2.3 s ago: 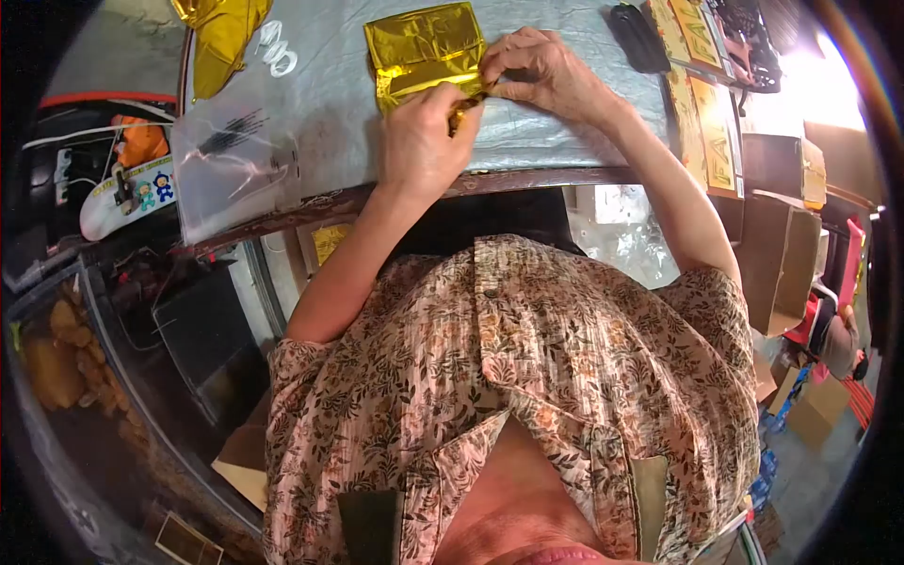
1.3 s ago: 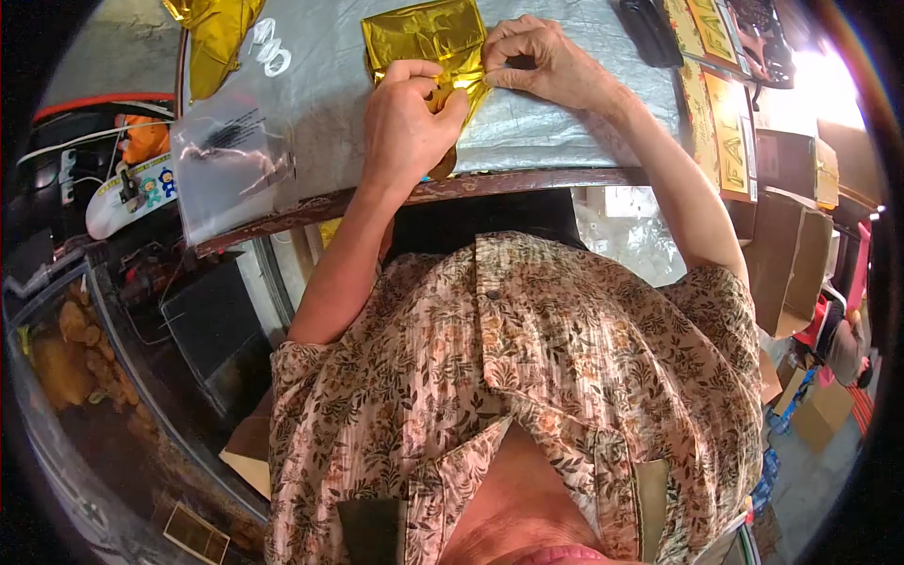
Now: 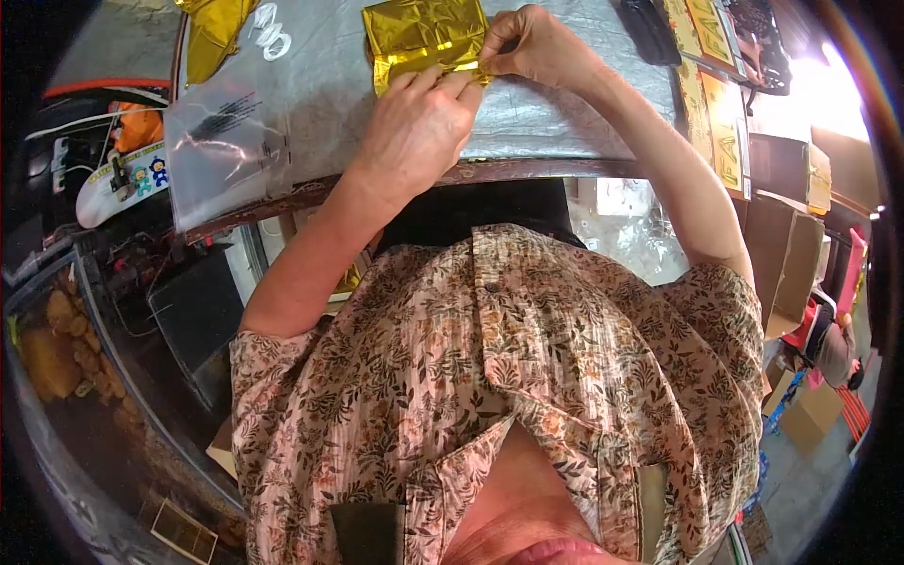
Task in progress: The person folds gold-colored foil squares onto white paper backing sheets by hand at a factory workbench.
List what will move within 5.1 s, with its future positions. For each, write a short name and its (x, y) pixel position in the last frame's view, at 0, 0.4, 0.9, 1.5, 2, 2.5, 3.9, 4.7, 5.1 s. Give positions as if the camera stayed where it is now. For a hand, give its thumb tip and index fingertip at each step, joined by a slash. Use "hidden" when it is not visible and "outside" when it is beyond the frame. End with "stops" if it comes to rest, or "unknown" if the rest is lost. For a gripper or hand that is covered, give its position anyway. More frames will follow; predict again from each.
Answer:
folded gold foil square: (427, 45) (423, 37) (422, 49) (421, 45) (422, 45) (431, 46) (434, 48) (431, 39) (450, 40)
left hand: (467, 114)/(461, 103) (453, 83)/(446, 81) (385, 35)/(407, 14) (407, 94)/(380, 94) (397, 86)/(373, 97) (428, 71)/(434, 24) (425, 59)/(445, 20) (415, 81)/(423, 69) (354, 29)/outside
right hand: (488, 69)/(491, 63) (500, 78)/(490, 64) (496, 73)/(493, 65) (488, 73)/(494, 65) (492, 69)/(494, 65) (489, 69)/(494, 66) (480, 89)/(467, 43) (455, 96)/(447, 53) (511, 43)/(496, 47)

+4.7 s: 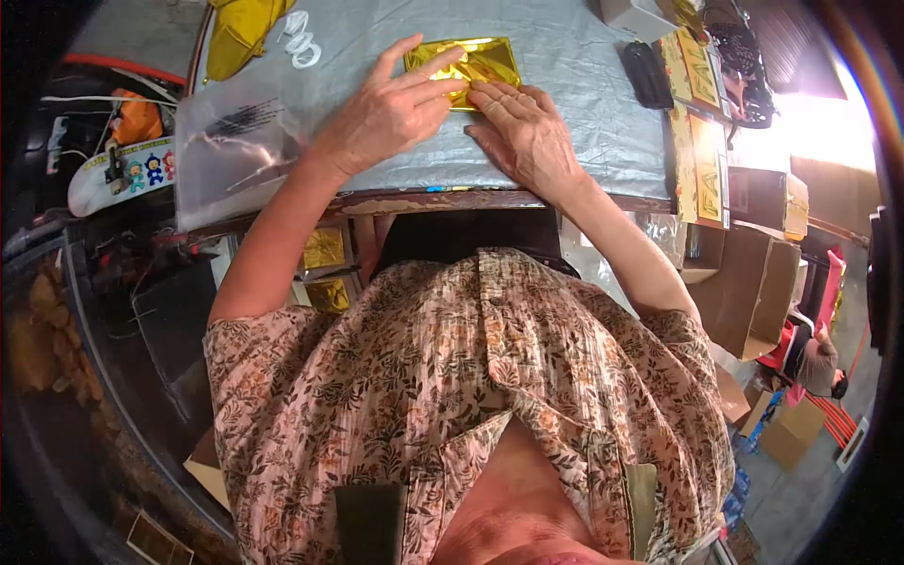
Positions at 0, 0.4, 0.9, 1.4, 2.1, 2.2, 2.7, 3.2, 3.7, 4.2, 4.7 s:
folded gold foil square: (463, 72) (491, 77) (508, 99) (529, 111) (520, 116) (517, 116) (507, 124) (497, 136) (489, 127) (520, 88) (575, 83)
left hand: (445, 109)/(454, 99) (414, 53)/(432, 23) (503, 101)/(491, 74) (525, 131)/(541, 98) (526, 143)/(527, 116) (521, 135)/(521, 110) (505, 125)/(512, 101) (509, 109)/(532, 57) (492, 60)/(495, 48) (483, 136)/(494, 114) (467, 150)/(475, 115)
right hand: (478, 127)/(476, 87) (543, 87)/(527, 88) (563, 116)/(554, 102) (566, 137)/(568, 119) (556, 145)/(558, 126) (552, 147)/(554, 127) (547, 151)/(548, 130) (542, 157)/(542, 137) (535, 132)/(528, 127) (571, 105)/(556, 98) (612, 109)/(607, 102)

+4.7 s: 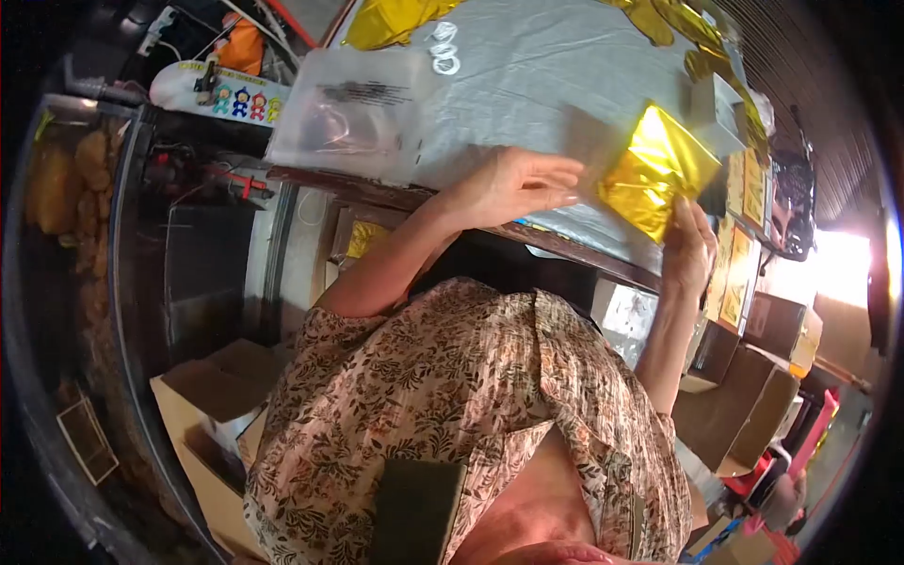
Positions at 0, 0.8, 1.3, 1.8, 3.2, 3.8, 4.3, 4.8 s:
folded gold foil square: (657, 172) (696, 228) (757, 325) (753, 330) (743, 312) (642, 210) (574, 145) (565, 142)
white backing card with yellow printed front: (749, 186) (749, 186) (749, 186) (757, 190) (775, 126) (559, 149) stops
left hand: (566, 195)/(578, 170) (373, 132)/(374, 110) (735, 219)/(736, 204) (736, 221)/(732, 218) unknown
right hand: (679, 202)/(676, 195) (720, 254)/(717, 246) (760, 356)/(764, 332) (759, 353)/(759, 342) (745, 350)/(748, 333) (677, 247)/(669, 233) (606, 153)/(600, 157) (597, 144)/(591, 151)

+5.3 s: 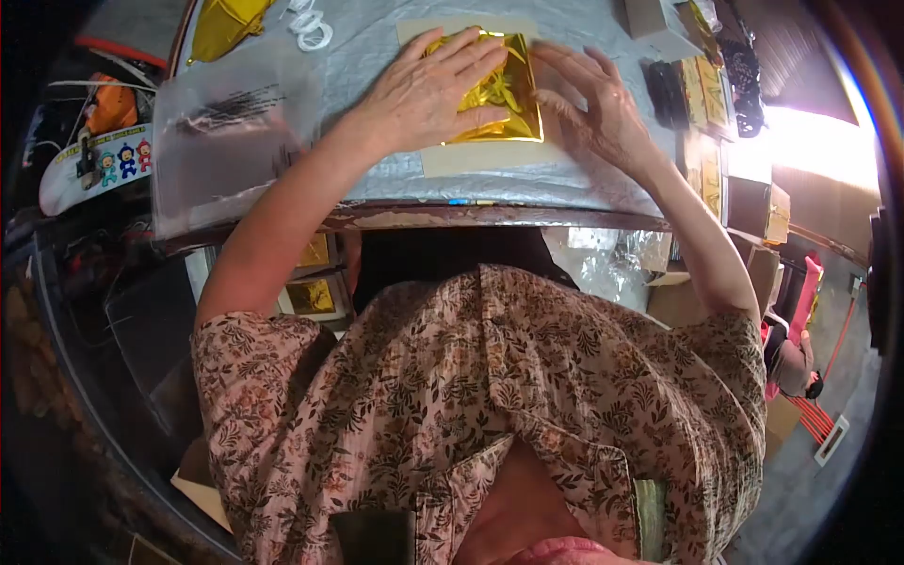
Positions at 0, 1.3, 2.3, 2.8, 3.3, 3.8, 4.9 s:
left hand: (500, 115)/(499, 50) (512, 135)/(519, 59) (512, 135)/(530, 76) (509, 139)/(539, 88) unknown
right hand: (537, 101)/(535, 49) (530, 140)/(514, 52) (508, 34)/(495, 21) (500, 33)/(479, 24) (512, 30)/(485, 24) outside outside

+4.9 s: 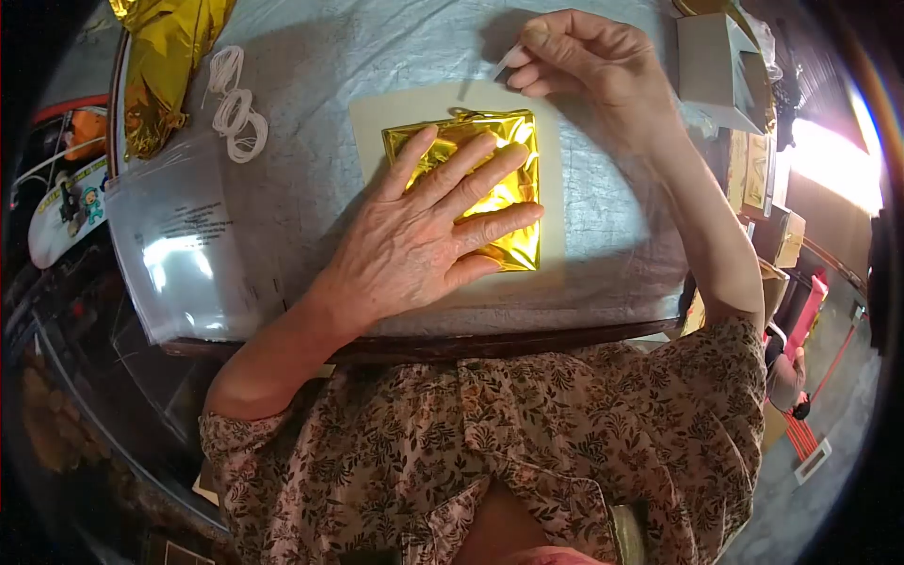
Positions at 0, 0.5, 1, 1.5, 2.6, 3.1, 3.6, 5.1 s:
thin translucent plastic straw: (506, 62) (505, 76) (501, 76) (497, 80) (511, 72) (504, 86) stops
right hand: (538, 30)/(519, 35) (529, 37)/(513, 46) (518, 38)/(505, 47) (511, 46)/(500, 56) (532, 34)/(513, 37) (522, 57)/(512, 64) (565, 61)/(543, 60) (557, 60)/(536, 60)

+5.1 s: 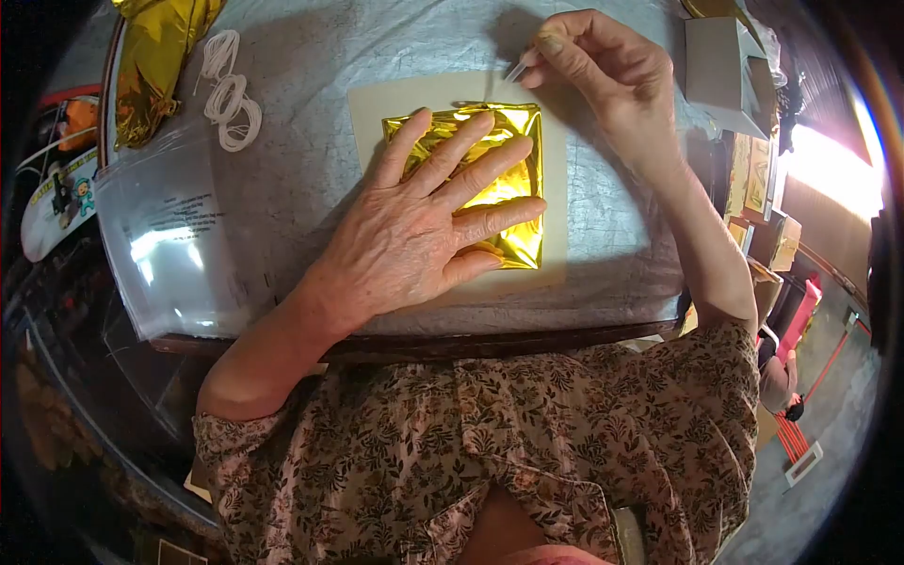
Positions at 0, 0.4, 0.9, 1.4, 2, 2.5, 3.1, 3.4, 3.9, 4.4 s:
thin translucent plastic straw: (518, 69) (528, 67) (525, 74) (512, 74) (504, 67) (491, 78) (555, 70) (558, 72) (569, 60) hidden
right hand: (574, 51)/(551, 50) (587, 58)/(565, 47) (558, 57)/(539, 42) (519, 35)/(515, 57) (523, 23)/(512, 40) (497, 43)/(495, 66) (575, 29)/(568, 50) (570, 37)/(565, 61) (581, 35)/(565, 43) (528, 122)/(525, 117)

